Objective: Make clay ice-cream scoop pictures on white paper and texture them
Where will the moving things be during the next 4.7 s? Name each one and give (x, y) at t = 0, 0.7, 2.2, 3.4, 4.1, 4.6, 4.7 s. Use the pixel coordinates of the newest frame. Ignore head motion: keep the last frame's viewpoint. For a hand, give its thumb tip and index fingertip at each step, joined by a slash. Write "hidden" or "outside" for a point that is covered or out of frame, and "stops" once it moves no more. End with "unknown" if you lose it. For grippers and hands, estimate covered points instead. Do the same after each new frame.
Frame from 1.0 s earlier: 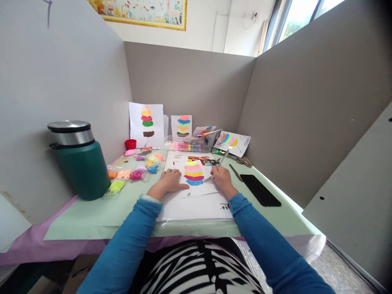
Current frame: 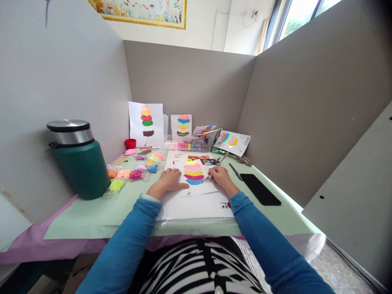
metal fork: (217, 167) (186, 171) (174, 165) (177, 167) (171, 165) (176, 166) (175, 166)
left hand: (189, 186)/(182, 175) (193, 184)/(195, 180) (188, 170)/(187, 174) (183, 174)/(184, 177) (177, 171)/(178, 173) (184, 175)/(184, 176) (183, 175)/(183, 176)
right hand: (210, 170)/(209, 175) (185, 176)/(185, 178) (210, 174)/(211, 177) stops

